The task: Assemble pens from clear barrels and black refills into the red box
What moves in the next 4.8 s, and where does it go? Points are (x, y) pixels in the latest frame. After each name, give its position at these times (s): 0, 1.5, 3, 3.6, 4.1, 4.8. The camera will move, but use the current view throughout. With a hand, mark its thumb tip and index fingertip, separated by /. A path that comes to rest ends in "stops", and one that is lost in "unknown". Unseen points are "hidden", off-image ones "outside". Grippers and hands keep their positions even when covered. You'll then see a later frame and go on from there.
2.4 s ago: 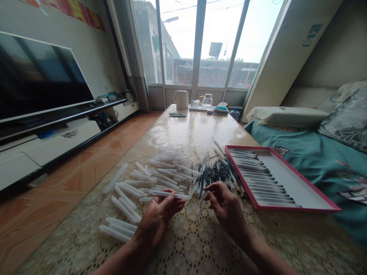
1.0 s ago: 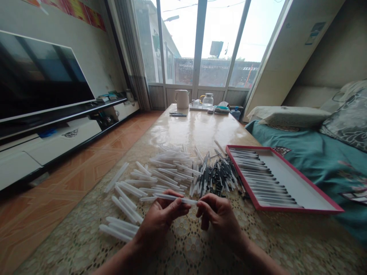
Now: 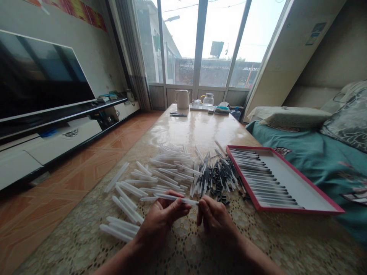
clear pen barrel: (177, 199) (177, 199) (196, 188) (195, 188) (195, 196) (189, 201)
left hand: (183, 199)/(182, 198) (183, 199)/(182, 198) (179, 199)/(184, 196) (181, 202)/(185, 199) (170, 185)/(172, 187) (178, 192)/(176, 198)
right hand: (199, 201)/(200, 218) (197, 203)/(198, 212) (204, 199)/(204, 204) (203, 199)/(203, 203) (206, 204)/(203, 203) (202, 209)/(200, 211)

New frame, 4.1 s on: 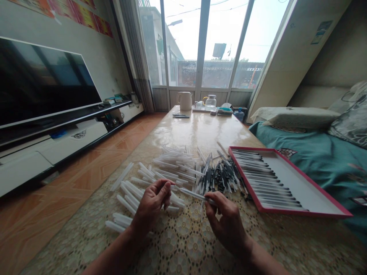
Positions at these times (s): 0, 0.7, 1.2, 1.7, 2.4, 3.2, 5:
clear pen barrel: (196, 196) (191, 201) (191, 204) (190, 201) (257, 163) hidden hidden
left hand: (173, 184)/(174, 186) (180, 191)/(178, 197) (183, 195)/(179, 202) (182, 193)/(182, 187) (185, 200)/(187, 196) (185, 202)/(186, 200) unknown
right hand: (208, 204)/(204, 202) (203, 208)/(201, 211) (200, 210)/(203, 218) (200, 205)/(202, 217) (267, 169)/(264, 167) (224, 181)/(221, 182) (218, 188)/(218, 187)

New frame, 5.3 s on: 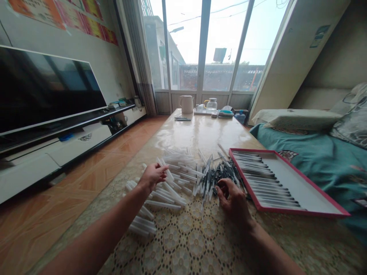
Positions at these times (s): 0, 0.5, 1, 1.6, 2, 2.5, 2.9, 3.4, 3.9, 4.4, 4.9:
clear pen barrel: (166, 169) (168, 185) (178, 192) (176, 189) (174, 201) (163, 184) (162, 185) (176, 190) stops
black pen refill: hidden hidden hidden hidden (213, 188) (204, 184) (198, 192) (188, 194) hidden hidden hidden
left hand: (171, 165)/(166, 168) (172, 178)/(171, 183) (185, 188)/(181, 195) (179, 195)/(184, 187) (178, 194)/(181, 189) (172, 184)/(158, 172) (163, 183)/(164, 184) (178, 189)/(181, 190) (170, 188)/(173, 189) (173, 189)/(176, 190) (175, 190)/(177, 191)
right hand: (219, 188)/(218, 186) (216, 191)/(213, 189) (218, 191)/(213, 186) (218, 191)/(215, 190) (219, 190)/(220, 188) (216, 189)/(218, 189) (213, 194)/(214, 194) (202, 199)/(203, 200) (224, 187)/(222, 186) (226, 201)/(222, 199) (220, 198)/(218, 199)

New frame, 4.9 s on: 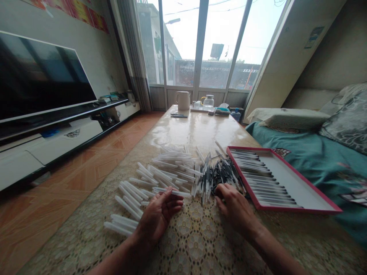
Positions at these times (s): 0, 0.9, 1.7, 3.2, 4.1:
clear pen barrel: (172, 192) (179, 196) stops
left hand: (172, 191)/(175, 192) (182, 194)/(183, 194) stops
right hand: (219, 198)/(217, 199) (200, 200)/(202, 201) (200, 201)/(200, 204) (200, 201)/(200, 207) (200, 203)/(200, 209)

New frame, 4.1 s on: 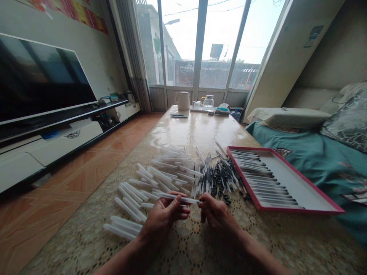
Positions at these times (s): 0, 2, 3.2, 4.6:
clear pen barrel: (178, 198) (206, 180) (205, 181) (204, 183)
left hand: (183, 196)/(185, 197) (188, 226)/(198, 217) (151, 183)/(156, 180) (161, 175)/(161, 165)
right hand: (200, 204)/(200, 210) (213, 191)/(211, 192) (213, 192)/(211, 192) (211, 193)/(210, 194)

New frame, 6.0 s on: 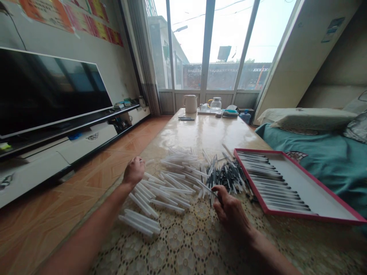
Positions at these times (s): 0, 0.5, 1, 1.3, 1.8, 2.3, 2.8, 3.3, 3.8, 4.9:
clear pen barrel: (206, 188) (206, 187) (207, 186) (206, 194) (199, 200) (195, 201) (195, 203) (200, 200) (258, 164) hidden
left hand: (144, 162)/(145, 163) (148, 167)/(149, 169) (175, 171)/(176, 172) (178, 182)/(179, 182) (183, 190)/(181, 193) (188, 193)/(187, 199) (188, 195)/(189, 201) (192, 195)/(194, 192) (191, 194)/(192, 193) (182, 189)/(180, 189)
right hand: (217, 199)/(212, 193) (217, 199)/(212, 192) (218, 198)/(213, 192) (214, 203)/(210, 200) (208, 208)/(206, 206) (206, 209)/(205, 209) (204, 208)/(209, 217) (207, 205)/(211, 215) (265, 171)/(263, 170) (218, 184)/(215, 182)

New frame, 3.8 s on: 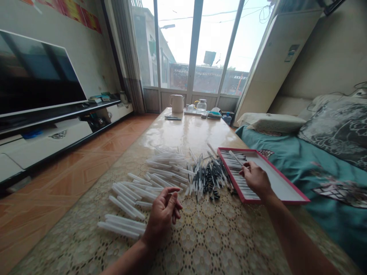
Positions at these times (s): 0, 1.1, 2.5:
left hand: (180, 192)/(180, 191) (170, 188)/(168, 188) (171, 189)/(172, 190)
right hand: (244, 167)/(242, 166) (204, 181)/(202, 180) (195, 192)/(191, 194)

